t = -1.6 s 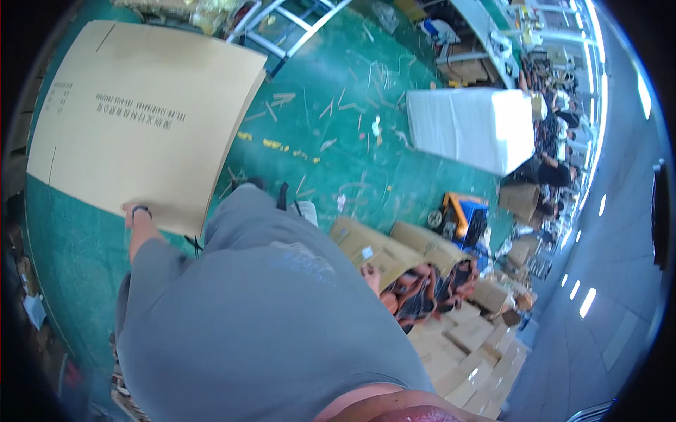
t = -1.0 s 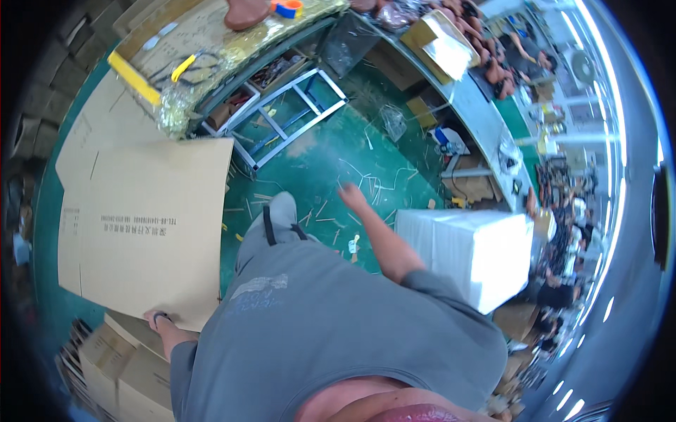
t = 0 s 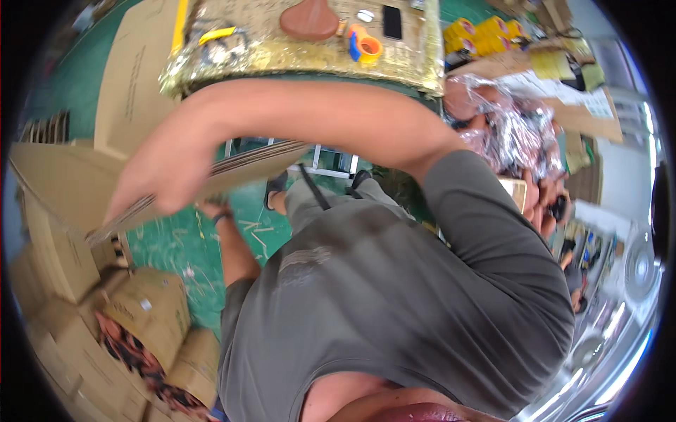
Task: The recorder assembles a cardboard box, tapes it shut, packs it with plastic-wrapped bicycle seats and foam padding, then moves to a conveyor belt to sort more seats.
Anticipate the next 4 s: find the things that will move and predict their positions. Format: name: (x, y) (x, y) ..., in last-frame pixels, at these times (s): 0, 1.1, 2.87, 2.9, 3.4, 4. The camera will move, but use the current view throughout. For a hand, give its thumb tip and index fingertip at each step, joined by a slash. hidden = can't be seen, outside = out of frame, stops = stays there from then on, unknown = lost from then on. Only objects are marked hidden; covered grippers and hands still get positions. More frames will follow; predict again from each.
cardboard box: (106, 185) (328, 196) (316, 144) (313, 144) (263, 165) (283, 150)
orange and blue tape dispenser: (363, 45) (363, 45) (380, 42) (377, 42) (298, 75) (318, 221)
left hand: (197, 194)/(206, 186) (205, 255)/(189, 264) (287, 159)/(272, 120) (287, 160)/(271, 120) (290, 156)/(273, 108) (285, 148)/(269, 102)
right hand: (165, 212)/(109, 231) (449, 129)/(447, 113) (364, 50)/(373, 43) (365, 51)/(373, 45) (286, 64)/(293, 67) (320, 217)/(329, 206)

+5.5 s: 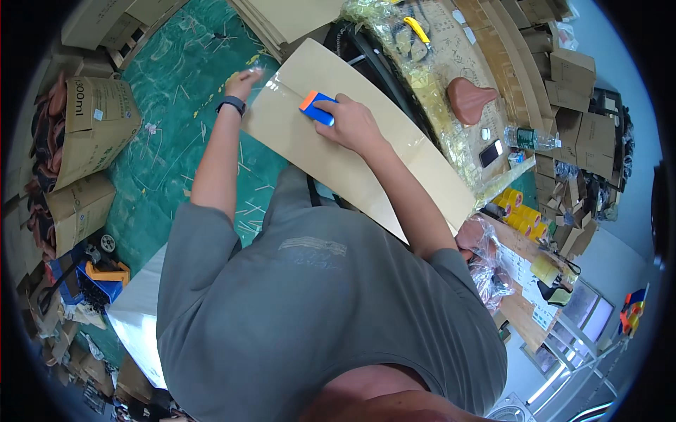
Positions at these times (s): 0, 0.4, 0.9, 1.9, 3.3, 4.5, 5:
cardboard box: (359, 142) (368, 149) (383, 167) (372, 163) (395, 148) (401, 157) (401, 157)
orange and blue tape dispenser: (319, 109) (357, 128) (444, 218) (486, 184) (482, 177) stops
plastic-wrapped brown bicycle seat: hidden hidden hidden hidden hidden (473, 270) (467, 296)
plastic-wrapped brown bicycle seat: hidden hidden hidden hidden hidden (496, 333) (477, 327)
left hand: (258, 71)/(257, 69) (309, 61)/(285, 72) (398, 138)/(383, 112) (368, 101)/(362, 77) (292, 65)/(311, 72) (463, 286)/(485, 274) (458, 300)/(464, 290)
right hand: (328, 128)/(325, 110) (361, 144)/(362, 128) (446, 229)/(448, 219) (474, 199)/(479, 194) (436, 265)/(431, 244) (491, 324)/(489, 330) (472, 318)/(469, 321)

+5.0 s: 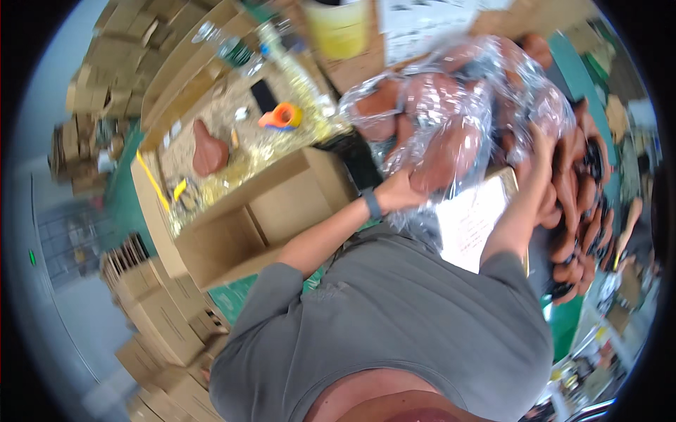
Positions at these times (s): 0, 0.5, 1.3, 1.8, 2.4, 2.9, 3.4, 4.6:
plastic-wrapped brown bicycle seat: (446, 156) (257, 210) (251, 231) (237, 226) (260, 213) stops
plastic-wrapped brown bicycle seat: (549, 111) (282, 206) (263, 225) (263, 223) (281, 207) stops
plastic-wrapped brown bicycle seat: (375, 109) (375, 109) (375, 109) (375, 109) (375, 109) (380, 109) (379, 122) (300, 195)
plastic-wrapped brown bicycle seat: hidden hidden hidden hidden (418, 160) (418, 160) (418, 160) (330, 184)
left hand: (422, 200)/(420, 171) (267, 235)/(266, 235) (258, 236)/(247, 231) (269, 236)/(266, 226) (310, 226)/(305, 213) (358, 184)/(355, 169) (378, 152)/(392, 156) (285, 214)/(284, 207)
right hand: (527, 120)/(535, 121) (309, 223)/(311, 191) (262, 212)/(261, 213) (287, 193)/(277, 175) (374, 172)/(378, 175) (390, 96)/(389, 91) (429, 160)/(430, 142) (307, 184)/(307, 183)

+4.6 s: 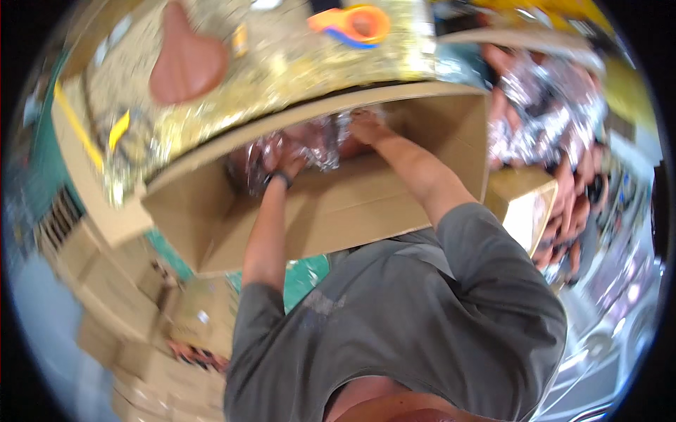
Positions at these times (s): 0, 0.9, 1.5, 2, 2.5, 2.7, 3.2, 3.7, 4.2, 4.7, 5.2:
white foam sheet: hidden hidden hidden hidden hidden hidden (352, 378) (361, 386) (466, 392) (325, 158) (322, 132)
plastic-wrapped brown bicycle seat: hidden (552, 173) (388, 141) (393, 120) (398, 144) stops
plastic-wrapped brown bicycle seat: hidden hidden hidden hidden hidden hidden hidden hidden hidden (529, 171) (518, 135)
left hand: (284, 162)/(283, 153) (479, 182)/(467, 156) (324, 233)/(328, 214) (309, 253)/(302, 233) (331, 243)/(337, 223) (365, 268)/(374, 251) (395, 328)/(404, 320) (392, 318)/(404, 311) (420, 359)/(445, 316) (205, 175)/(199, 176) (328, 159)/(309, 136)
right hand: (338, 133)/(335, 130) (558, 160)/(581, 158) (384, 166)/(367, 161) (367, 142)/(369, 134) (360, 250)/(346, 243) (396, 282)/(395, 281) (329, 371)/(323, 372) (322, 400)/(321, 396) (441, 358)/(446, 356) (392, 172)/(401, 154) (505, 130)/(514, 121)

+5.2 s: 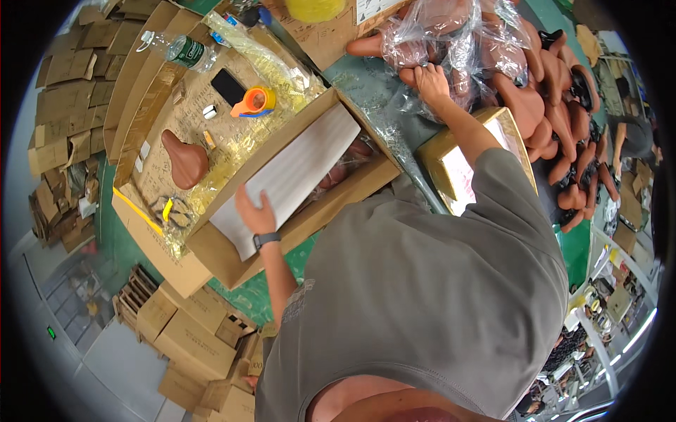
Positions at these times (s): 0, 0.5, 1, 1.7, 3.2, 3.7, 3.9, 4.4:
plastic-wrapped brown bicycle seat: (431, 82) (354, 89) (283, 188) (256, 240) (253, 219) stops
plastic-wrapped brown bicycle seat: (444, 16) (444, 16) (437, 33) (320, 190) (272, 197) stops
plastic-wrapped brown bicycle seat: hidden hidden hidden hidden (328, 106) (283, 199) (292, 185) (303, 184)
plastic-wrapped brown bicycle seat: (389, 44) (389, 44) (389, 44) (389, 44) (389, 44) (384, 58) (373, 76) (352, 171)
left hand: (263, 189)/(243, 181) (363, 118)/(377, 118) (319, 204)/(305, 193) (250, 223)/(253, 219) (357, 142)/(355, 130) (311, 231)/(293, 220) (279, 212)/(269, 196) (303, 179)/(307, 172)
right hand: (426, 85)/(426, 72) (430, 102)/(429, 81) (408, 31)/(411, 13) (347, 207)/(350, 191) (413, 116)/(402, 94) (362, 66)/(358, 52) (391, 67)/(400, 57) (367, 183)/(375, 170)

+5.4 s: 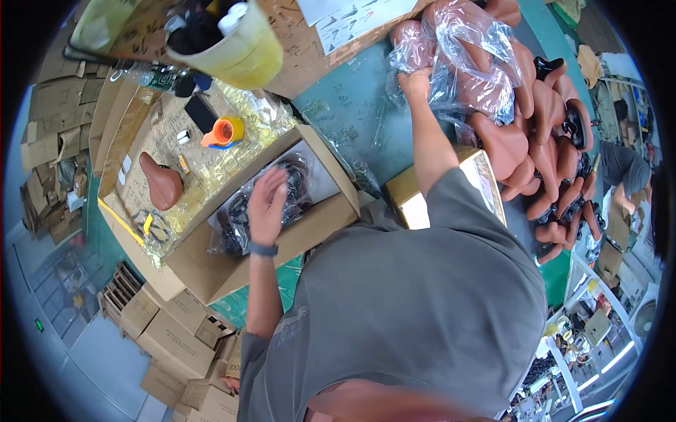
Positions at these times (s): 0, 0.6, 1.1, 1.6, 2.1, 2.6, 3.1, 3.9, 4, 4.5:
plastic-wrapped brown bicycle seat: (412, 51) (388, 131) (267, 208) (312, 177) stops
plastic-wrapped brown bicycle seat: (459, 26) (433, 35) (380, 96) (378, 126) (331, 161) (192, 291) (207, 245) (219, 231) (226, 229) (222, 234)
plastic-wrapped brown bicycle seat: (484, 90) (484, 90) (484, 90) (484, 90) (484, 90) (446, 102) (282, 214) (248, 232) (255, 231) (255, 231)
left hand: (285, 188)/(276, 167) (387, 166)/(365, 121) (281, 249)/(270, 225) (313, 180)/(309, 172) (296, 204)/(297, 188) (232, 286)/(214, 282) (225, 257)/(223, 259) (240, 237)/(222, 238) (247, 234)/(232, 236) (229, 218)/(208, 219)
right hand: (400, 73)/(433, 71) (418, 43)/(443, 19) (385, 124)/(393, 88) (368, 164)/(383, 144) (372, 198)/(359, 183) (405, 95)/(407, 73) (254, 192)/(260, 177) (226, 227)/(225, 204) (236, 228)/(232, 212) (469, 100)/(488, 93)

